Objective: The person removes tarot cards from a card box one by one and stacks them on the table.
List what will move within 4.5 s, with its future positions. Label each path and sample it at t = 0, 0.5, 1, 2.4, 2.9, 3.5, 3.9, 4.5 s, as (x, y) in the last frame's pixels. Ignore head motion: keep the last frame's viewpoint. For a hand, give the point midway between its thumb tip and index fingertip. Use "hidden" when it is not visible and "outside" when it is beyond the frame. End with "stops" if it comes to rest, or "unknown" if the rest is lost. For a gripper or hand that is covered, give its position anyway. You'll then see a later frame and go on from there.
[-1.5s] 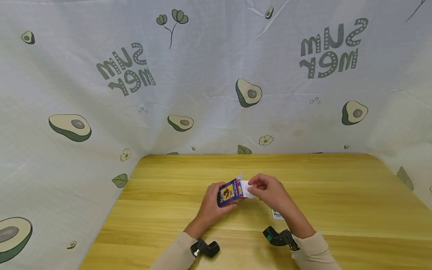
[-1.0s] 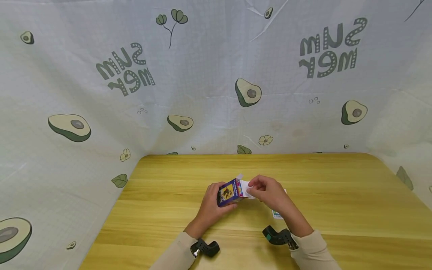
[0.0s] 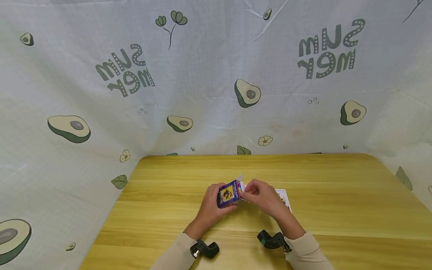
tarot card with angel and red cross: (239, 189) (240, 188) (241, 189) (243, 189) (244, 188) (247, 187) (251, 185) (256, 184)
right hand: (251, 194) (252, 195) (254, 195) (259, 191) (261, 190) (265, 187) (271, 183) (279, 181)

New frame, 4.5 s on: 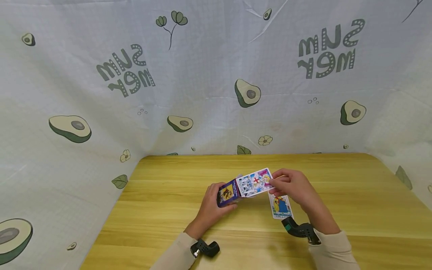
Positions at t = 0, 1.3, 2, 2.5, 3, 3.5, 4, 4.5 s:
tarot card with angel and red cross: (256, 183) (270, 180) (279, 181) (280, 186) (283, 189) (283, 191) (284, 196) (284, 199)
right hand: (279, 180) (293, 177) (300, 174) (300, 176) (301, 179) (300, 179) (299, 184) (299, 188)

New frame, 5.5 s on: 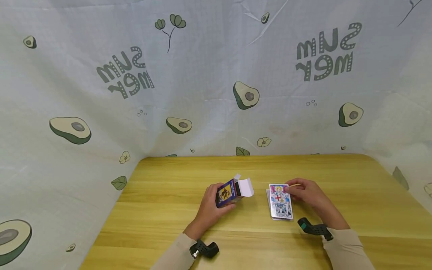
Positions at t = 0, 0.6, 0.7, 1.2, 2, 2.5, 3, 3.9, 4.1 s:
tarot card with angel and red cross: (281, 201) (280, 203) (279, 203) (279, 203) (278, 204) (277, 204) (277, 204) (274, 208) (274, 208)
right hand: (293, 189) (293, 190) (293, 190) (292, 192) (292, 194) (292, 194) (292, 194) (285, 184) (281, 184)

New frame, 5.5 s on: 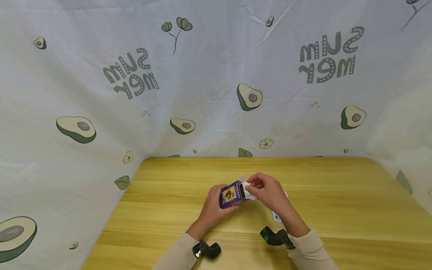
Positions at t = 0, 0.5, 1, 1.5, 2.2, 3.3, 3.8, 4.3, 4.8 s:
black tarot card with swords and red-blue bed: (242, 191) (241, 192) (242, 190) (243, 190) (246, 192) (255, 189) (261, 186) (271, 182) (280, 189)
right hand: (256, 187) (254, 188) (253, 191) (254, 192) (258, 191) (273, 185) (284, 182) (294, 179) (298, 177)

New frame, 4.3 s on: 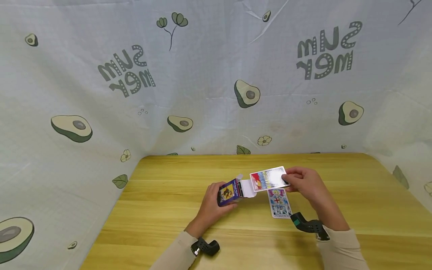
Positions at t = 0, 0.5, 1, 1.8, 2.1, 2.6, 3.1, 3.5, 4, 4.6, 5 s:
black tarot card with swords and red-blue bed: (269, 179) (279, 186) (281, 193) (283, 197) (282, 198) (281, 201) stops
right hand: (292, 176) (296, 174) (297, 181) (297, 184) (297, 186) (296, 190) stops

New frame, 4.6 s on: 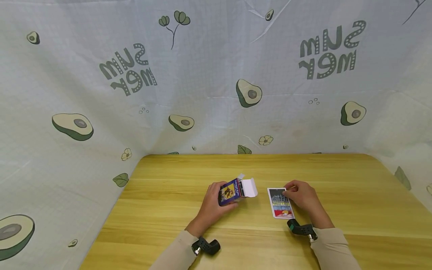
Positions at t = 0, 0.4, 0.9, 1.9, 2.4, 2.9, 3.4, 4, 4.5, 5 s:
dark blue striped tarot card with white figure: (241, 188) (241, 188) (241, 188) (242, 189) (242, 189) (242, 187) (244, 188) (247, 189) (249, 188) (257, 184)
right hand: (295, 193) (295, 192) (293, 188) (268, 179) (257, 187) (254, 191) (254, 191) (260, 189) (266, 185) (277, 180)

